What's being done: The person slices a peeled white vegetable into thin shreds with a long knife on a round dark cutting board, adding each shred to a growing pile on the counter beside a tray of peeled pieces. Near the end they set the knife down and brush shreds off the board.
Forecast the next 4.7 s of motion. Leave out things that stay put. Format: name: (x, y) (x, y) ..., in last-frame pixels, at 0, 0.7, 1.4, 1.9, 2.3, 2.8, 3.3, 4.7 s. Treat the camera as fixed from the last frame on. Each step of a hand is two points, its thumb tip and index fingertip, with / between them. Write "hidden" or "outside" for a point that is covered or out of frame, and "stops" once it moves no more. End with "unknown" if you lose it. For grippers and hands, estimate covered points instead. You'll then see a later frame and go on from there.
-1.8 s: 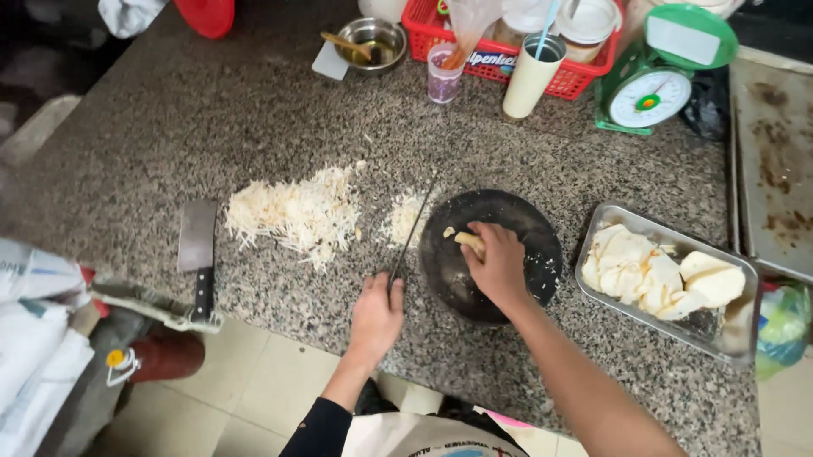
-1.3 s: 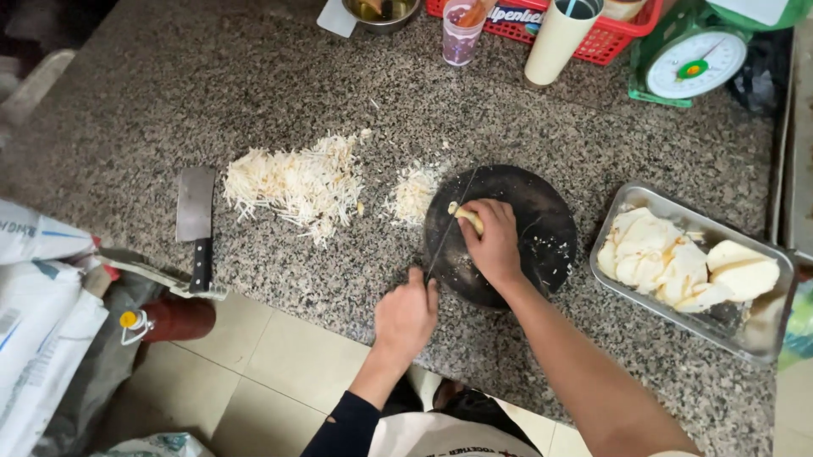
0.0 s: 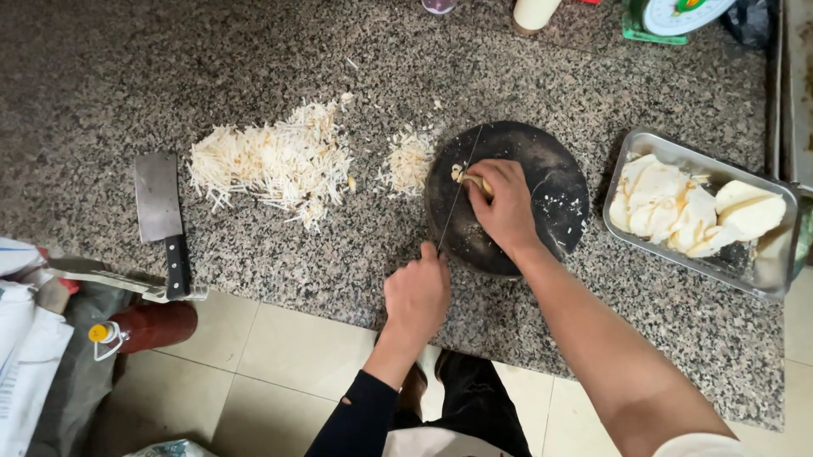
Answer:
long kitchen knife: (452, 211) (448, 229) (450, 224) (438, 226) (447, 232) (448, 226) (436, 232) (436, 236)
left hand: (443, 260)/(428, 263) (438, 278)/(424, 282) (438, 273)/(426, 272) (426, 281)/(414, 281) (434, 280)/(420, 282) (436, 277)/(423, 279) (426, 285)/(414, 289) (426, 289)/(413, 292)

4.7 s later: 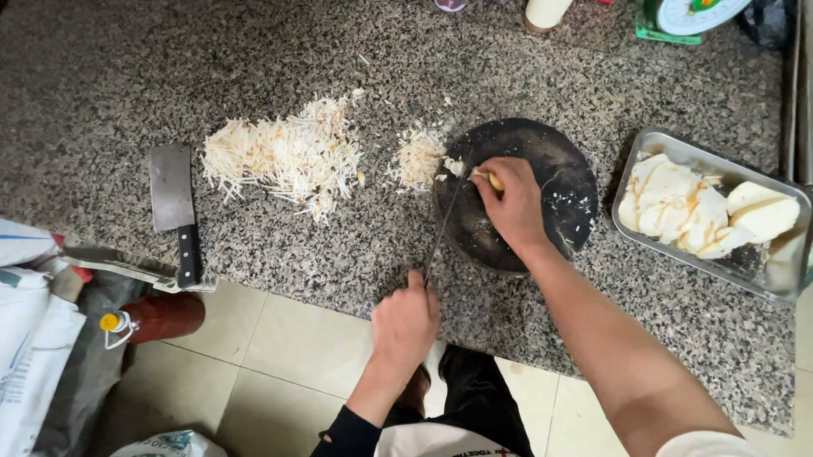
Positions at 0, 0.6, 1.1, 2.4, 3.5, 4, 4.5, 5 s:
long kitchen knife: (441, 232) (455, 226) (459, 220) (455, 223) (451, 228) (456, 231) (454, 233) (442, 238)
left hand: (431, 286)/(418, 288) (440, 274)/(427, 277) (443, 269)/(431, 275) (441, 270)/(427, 273) (436, 280)/(424, 282) (442, 280)/(430, 280) (440, 287)/(429, 286) (430, 291)/(418, 293)

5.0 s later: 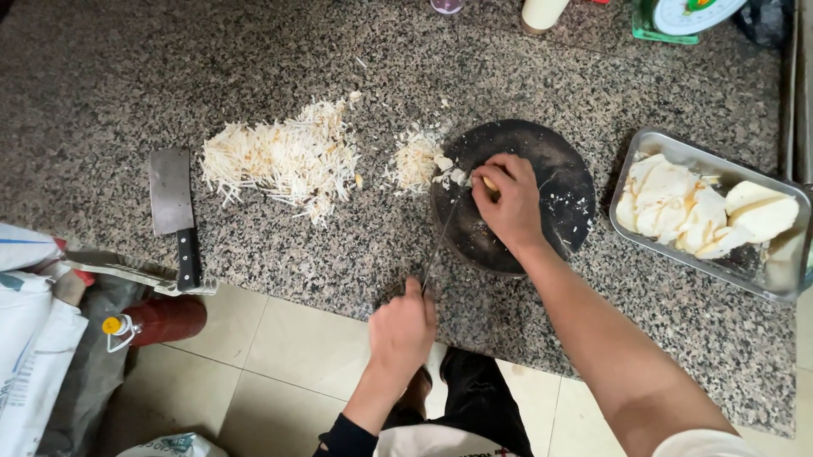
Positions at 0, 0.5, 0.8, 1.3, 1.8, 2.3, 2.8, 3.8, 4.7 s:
long kitchen knife: (440, 240) (452, 230) (455, 225) (457, 225) (446, 232) (457, 223) (460, 213) (462, 214) (446, 226)
left hand: (428, 294)/(416, 295) (437, 282)/(425, 287) (440, 275)/(428, 276) (442, 278)/(431, 282) (432, 287)/(418, 289) (446, 271)/(432, 277) (448, 265)/(435, 266) (446, 266)/(435, 268) (435, 276)/(424, 279)

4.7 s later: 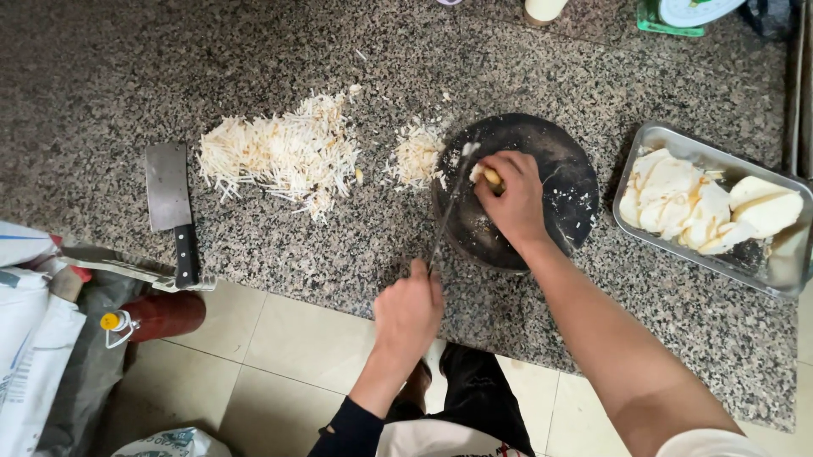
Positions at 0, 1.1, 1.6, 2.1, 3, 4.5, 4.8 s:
long kitchen knife: (445, 223) (464, 209) (452, 222) (462, 208) (444, 226) (449, 228) (460, 222)
left hand: (433, 274)/(422, 277) (445, 267)/(433, 267) (438, 274)/(425, 275) (448, 260)/(436, 261) (431, 281)/(417, 283) (436, 278)/(425, 282) (450, 273)/(436, 276)

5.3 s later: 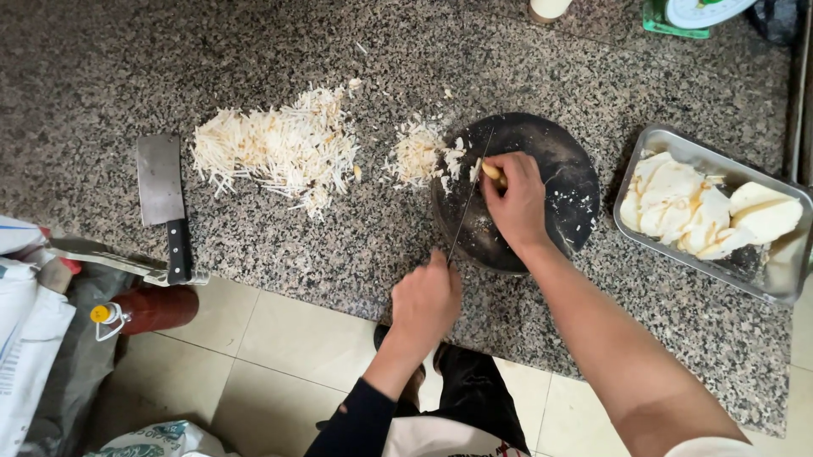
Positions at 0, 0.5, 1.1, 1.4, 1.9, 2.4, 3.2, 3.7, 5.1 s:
long kitchen knife: (464, 215) (463, 216) (425, 228) (425, 228) (437, 222) (449, 225) (448, 231) (445, 226) (456, 218)
small yellowish vegetable piece: (492, 173) (491, 172) (482, 173) (490, 190) (490, 180) stops
left hand: (454, 267)/(439, 273) (448, 273)/(435, 267) (417, 284)/(405, 287) (413, 283)/(402, 285) (422, 276)/(409, 277) (436, 275)/(423, 276) (432, 287)/(418, 286) (432, 278)/(419, 281) (437, 275)/(424, 266)
right hand: (485, 173)/(491, 164) (484, 172)/(492, 164) (477, 179)/(485, 174) (491, 197)/(490, 177) (496, 187)/(495, 167) (482, 186)/(485, 169) (481, 182)/(483, 169) stops

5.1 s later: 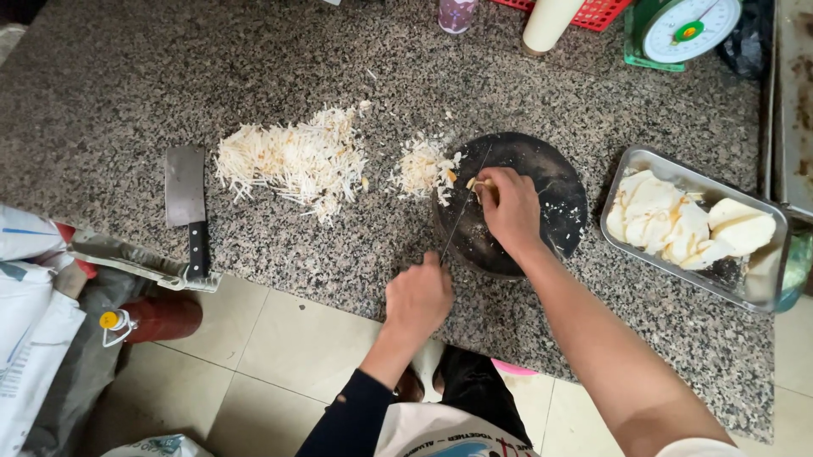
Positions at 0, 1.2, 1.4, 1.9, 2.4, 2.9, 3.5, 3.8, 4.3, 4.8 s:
long kitchen knife: (457, 221) (455, 232) (460, 220) (459, 224) (448, 239) (460, 225) (456, 234) (457, 231) (456, 237) (465, 223)
left hand: (439, 272)/(428, 266) (440, 277)/(428, 281) (442, 270)/(431, 271) (441, 274)/(430, 266) (433, 286)/(422, 288) (444, 272)/(433, 277) (440, 284)/(428, 285) (440, 284)/(428, 284) (440, 287)/(428, 285) (449, 272)/(436, 272)

